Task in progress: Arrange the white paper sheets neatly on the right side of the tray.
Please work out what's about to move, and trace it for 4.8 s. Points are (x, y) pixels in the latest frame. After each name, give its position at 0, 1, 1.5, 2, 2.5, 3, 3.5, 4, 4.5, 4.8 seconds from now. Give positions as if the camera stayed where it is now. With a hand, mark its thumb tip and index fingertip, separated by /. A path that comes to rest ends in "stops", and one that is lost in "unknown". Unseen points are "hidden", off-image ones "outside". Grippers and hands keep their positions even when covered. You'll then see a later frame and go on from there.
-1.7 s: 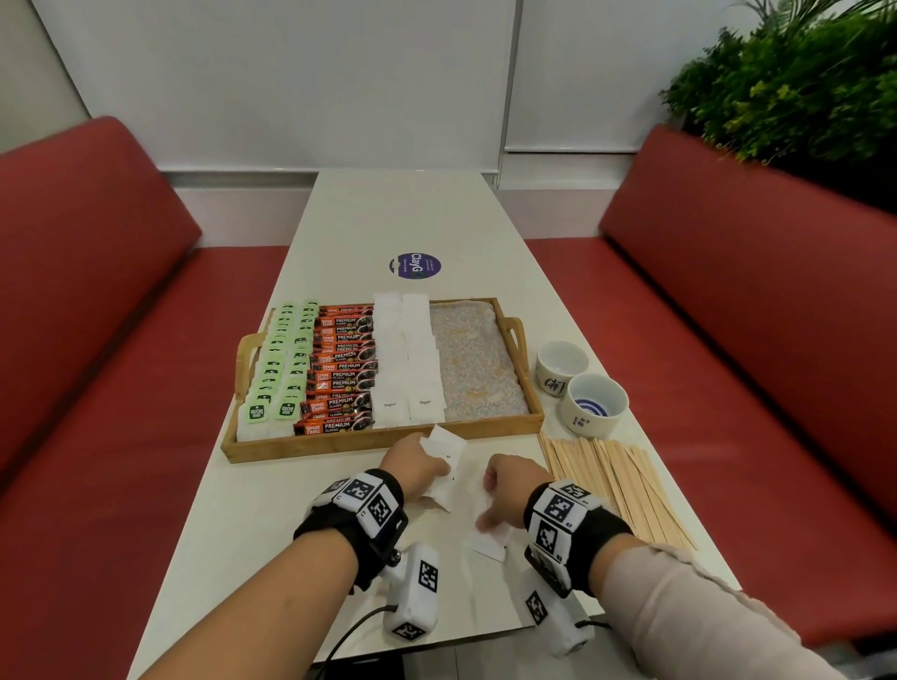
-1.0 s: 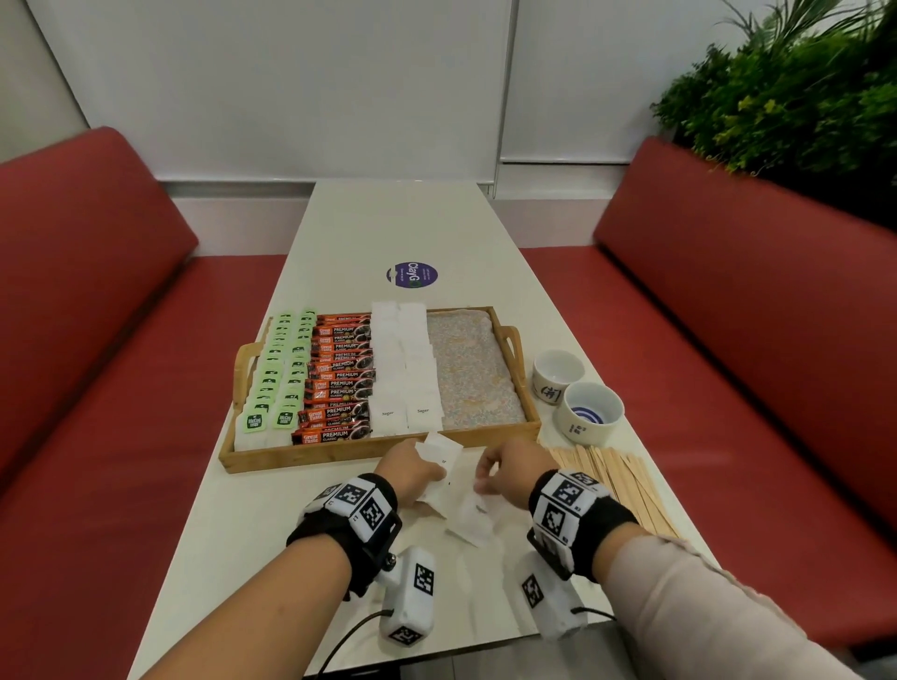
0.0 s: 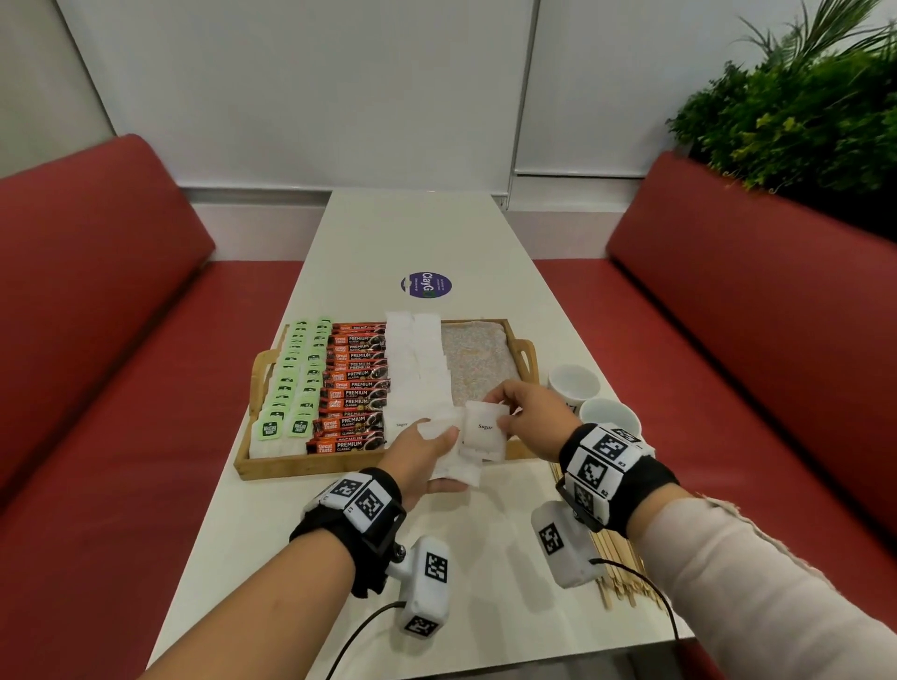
stack of white sugar packets: (448, 449) (364, 333) (360, 334) (362, 330) (369, 329) (372, 331) (372, 326) (367, 329) (368, 330) (375, 337)
white sugar packet: (485, 429) (410, 306) (396, 320) stops
white sugar packet: hidden hidden hidden hidden hidden (386, 319) (407, 315) (430, 329) (427, 329) hidden
left hand: (455, 428)/(461, 421) (367, 323)/(360, 325) (360, 321)/(356, 322) (360, 322)/(365, 321) (364, 318)/(370, 319) (368, 318)/(372, 317) (370, 315)/(367, 314) (369, 313)/(360, 317) (366, 321)/(371, 322) (369, 324)/(378, 322)
right hand: (503, 418)/(486, 408) (427, 320)/(432, 310) (411, 332)/(417, 323) (400, 310)/(404, 313) (388, 314)/(398, 318) (380, 308)/(393, 319) (409, 308)/(405, 309) (434, 331)/(440, 325) (431, 327)/(440, 333) (405, 310)/(407, 311)

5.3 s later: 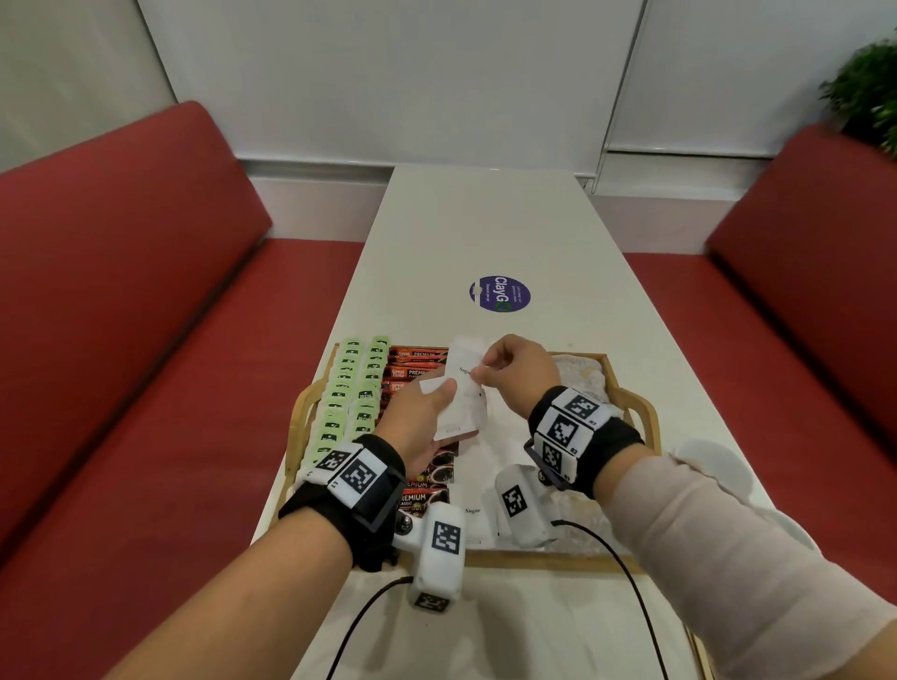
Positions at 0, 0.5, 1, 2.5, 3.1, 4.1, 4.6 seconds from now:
stack of white sugar packets: (457, 402) (469, 420) (441, 412) (425, 392) (436, 418) (439, 379) (440, 379)
white sugar packet: (468, 380) (475, 389) (500, 375) (471, 392) stops
white sugar packet: hidden hidden hidden hidden (451, 422) (513, 393) (506, 398)
left hand: (452, 382)/(464, 370) (476, 396)/(498, 372) (432, 397)/(440, 363) (410, 369)/(418, 354) (452, 396)/(439, 378) (418, 356)/(433, 347) (417, 357)/(432, 346)
right hand: (473, 368)/(486, 365) (461, 360)/(485, 378) (517, 361)/(517, 376) (461, 369)/(466, 374) (448, 429)/(469, 411) (528, 389)/(534, 388) (517, 388)/(527, 396)

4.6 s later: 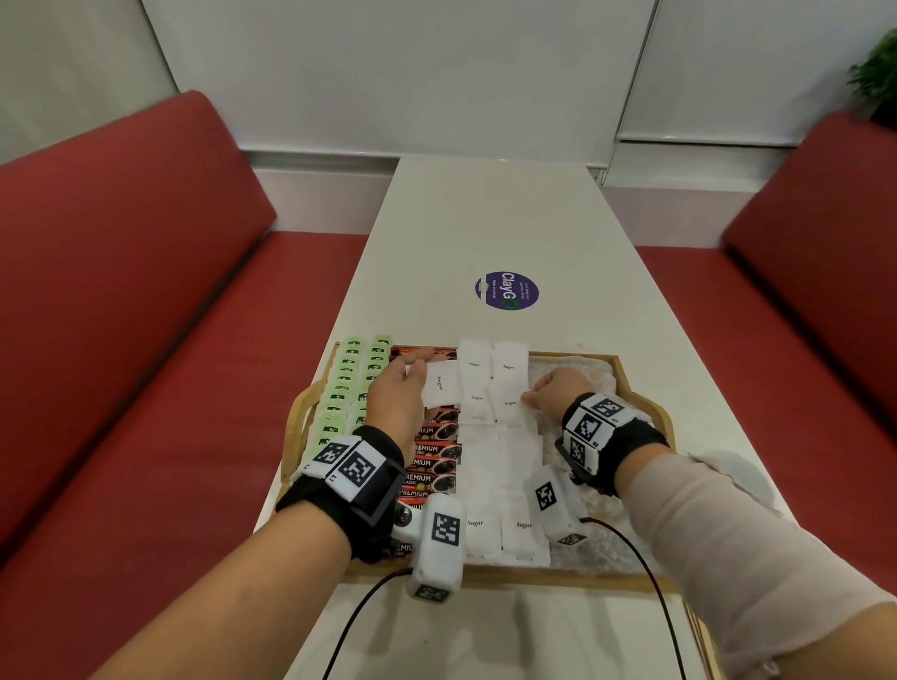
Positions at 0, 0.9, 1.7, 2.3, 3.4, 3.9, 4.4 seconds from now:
white sugar packet: hidden (491, 403) (495, 424) stops
left hand: (418, 360)/(434, 348) (463, 409)/(458, 351) (460, 411)/(464, 371) (462, 411)/(467, 380) (553, 560)/(568, 528) outside outside/(671, 657)
right hand: (523, 391)/(533, 399) (504, 394)/(506, 411) (509, 422)/(516, 419) (508, 424)/(519, 424) (566, 574)/(587, 568) outside outside

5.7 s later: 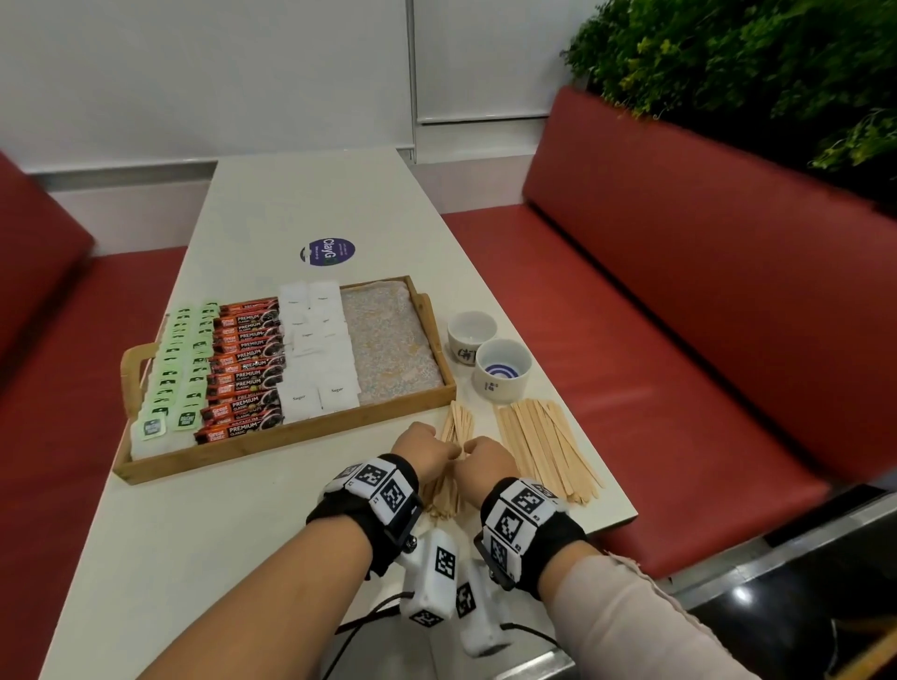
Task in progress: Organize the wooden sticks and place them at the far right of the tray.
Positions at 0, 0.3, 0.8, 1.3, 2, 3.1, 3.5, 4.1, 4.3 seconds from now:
bundle of wooden sticks: (451, 451) (443, 446) (446, 444) (437, 453) (418, 445) (328, 443) (325, 428) (318, 445) (316, 468)
single wooden stick: hidden hidden hidden hidden hidden (443, 456) (432, 471) (416, 494) (405, 517)
left hand: (453, 444)/(433, 445) (454, 467)/(425, 431) (426, 448)/(420, 429) (419, 463)/(414, 451) (421, 470)/(407, 450) (367, 429)/(378, 441) (367, 440)/(360, 418) (363, 448)/(358, 427) (366, 464)/(360, 443)
right hand: (463, 460)/(466, 450) (457, 463)/(461, 445) (452, 466)/(461, 449) (449, 475)/(457, 457) (436, 456)/(452, 446) (358, 432)/(339, 397) (400, 440)/(392, 421) (388, 602)/(406, 480) (390, 629)/(394, 500)

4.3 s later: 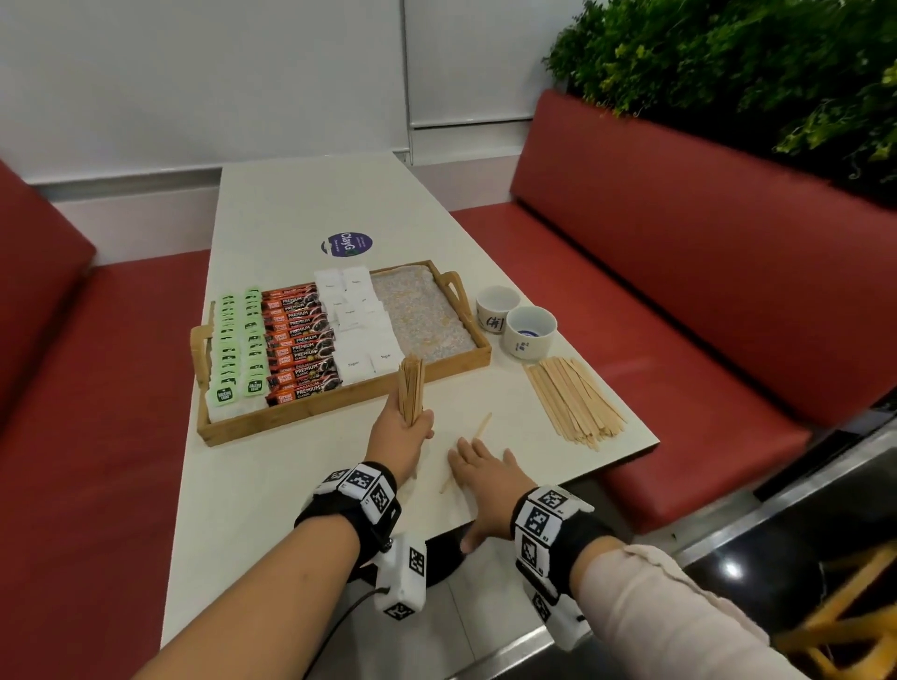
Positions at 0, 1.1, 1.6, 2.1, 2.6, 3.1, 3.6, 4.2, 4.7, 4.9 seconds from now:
bundle of wooden sticks: (411, 393) (416, 416) (411, 433) (407, 403) (404, 391) (404, 320) (405, 288) (408, 302) stops
single wooden stick: (467, 450) (429, 415) hidden hidden hidden hidden hidden hidden hidden hidden
left hand: (428, 408)/(421, 391) (445, 436)/(433, 402) (421, 446)/(428, 425) (419, 426)/(427, 432) (405, 409)/(419, 419) (436, 319)/(452, 333) (448, 284)/(428, 314) (380, 280)/(386, 274) (406, 302)/(397, 310) (404, 308)/(393, 310)
right hand: (463, 544)/(451, 442) (437, 412)/(429, 404) (403, 403)/(399, 381) (389, 393)/(406, 388) (368, 381)/(393, 345) (406, 382)/(421, 355) (413, 326)/(429, 311) (414, 322)/(419, 331) (408, 329)/(418, 332) (405, 328)/(417, 333)

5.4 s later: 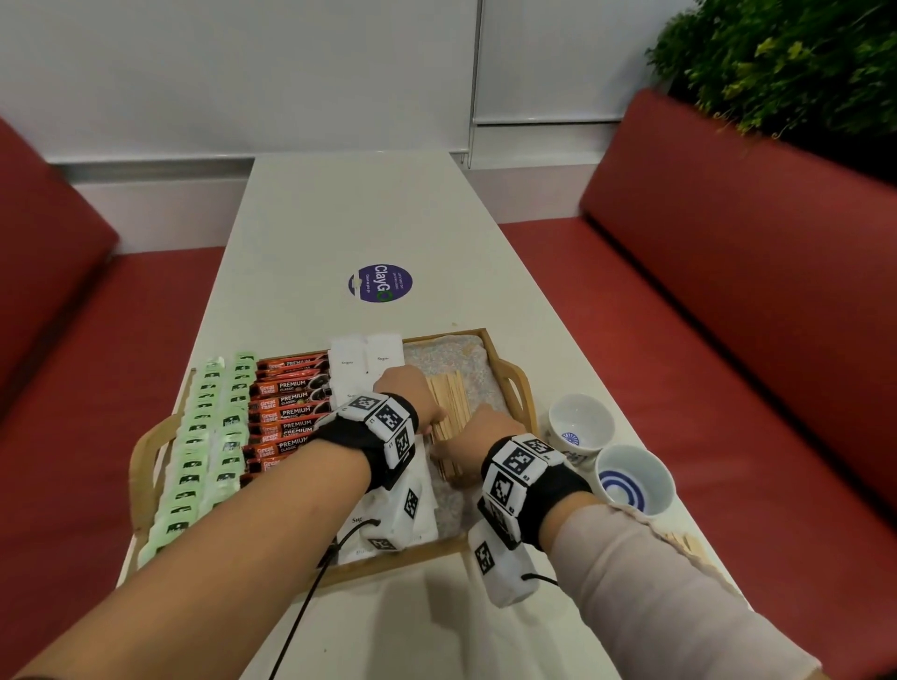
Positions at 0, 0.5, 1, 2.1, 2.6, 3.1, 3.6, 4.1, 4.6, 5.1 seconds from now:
bundle of wooden sticks: (448, 408) (446, 409) (449, 421) (455, 432) stops
bundle of wooden sticks: (684, 547) (684, 547) (684, 547) (632, 555) (608, 557) (577, 558) (575, 533) (574, 544) (570, 551) (539, 536)
left hand: (441, 407)/(426, 416) (434, 404)/(420, 403) (428, 395)/(418, 392) (612, 581)/(585, 575) (623, 593)/(618, 607) (621, 620)/(587, 590) (586, 593)/(563, 554) (581, 618)/(556, 585) (563, 633)/(549, 604) (557, 636)/(528, 594)
right hand: (438, 445)/(467, 436) (429, 448)/(470, 428) (438, 435)/(487, 406) (683, 609)/(721, 573) (644, 639)/(670, 609) (657, 628)/(647, 598) (633, 617)/(633, 592) (631, 628)/(640, 609) (623, 632)/(655, 639) (633, 627)/(630, 595)

